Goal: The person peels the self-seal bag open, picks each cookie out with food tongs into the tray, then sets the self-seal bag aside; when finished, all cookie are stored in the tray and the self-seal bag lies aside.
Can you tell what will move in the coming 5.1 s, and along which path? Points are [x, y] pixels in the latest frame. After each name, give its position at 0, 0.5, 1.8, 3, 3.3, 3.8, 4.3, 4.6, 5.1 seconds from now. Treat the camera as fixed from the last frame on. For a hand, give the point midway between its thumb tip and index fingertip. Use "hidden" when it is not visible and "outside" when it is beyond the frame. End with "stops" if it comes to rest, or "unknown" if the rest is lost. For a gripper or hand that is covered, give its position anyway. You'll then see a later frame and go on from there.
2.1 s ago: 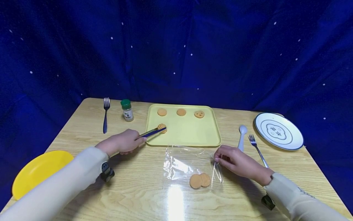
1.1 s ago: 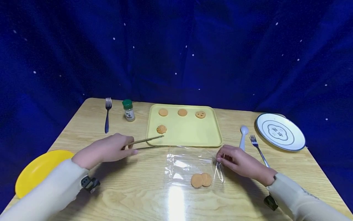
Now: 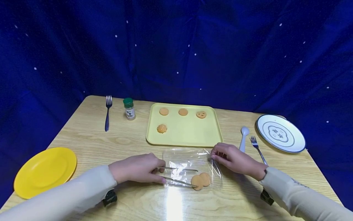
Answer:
metal food tongs: [170, 174] [175, 178] [167, 170] [131, 152] [142, 131] [167, 130] [168, 134] [167, 136] [157, 132]
plain round cookie: [197, 182] [200, 184] [196, 180] [159, 153] [166, 127] [186, 127] [186, 132] stops
left hand: [163, 176] [166, 178] [162, 173] [126, 156] [138, 137] [165, 133] [166, 137] [165, 140] [156, 138]

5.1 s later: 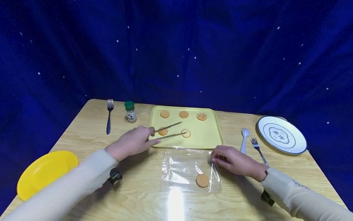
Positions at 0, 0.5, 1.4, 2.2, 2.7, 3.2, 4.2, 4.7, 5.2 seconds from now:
metal food tongs: [158, 134] [134, 162] [174, 176] [178, 177] [164, 172] [137, 165] [172, 135] [186, 135] [187, 135]
plain round cookie: [202, 180] [202, 180] [202, 180] [204, 181] [191, 174] [163, 162] [194, 134] [205, 135] [204, 134]
left hand: [158, 140] [130, 164] [167, 177] [171, 179] [158, 176] [134, 170] [169, 140] [183, 140] [184, 141]

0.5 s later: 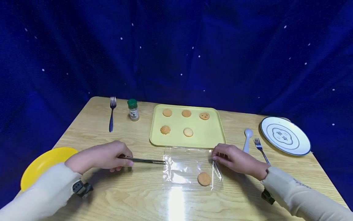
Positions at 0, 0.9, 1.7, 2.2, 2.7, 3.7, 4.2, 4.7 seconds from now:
metal food tongs: [137, 160] [176, 175] [180, 176] [166, 171] [139, 163] [175, 134] [188, 135] [189, 135]
plain round cookie: [204, 179] [204, 179] [206, 181] [193, 173] [166, 161] [197, 133] [208, 134] [207, 134]
left hand: [133, 162] [169, 176] [173, 178] [160, 174] [136, 168] [172, 139] [185, 139] [186, 140]

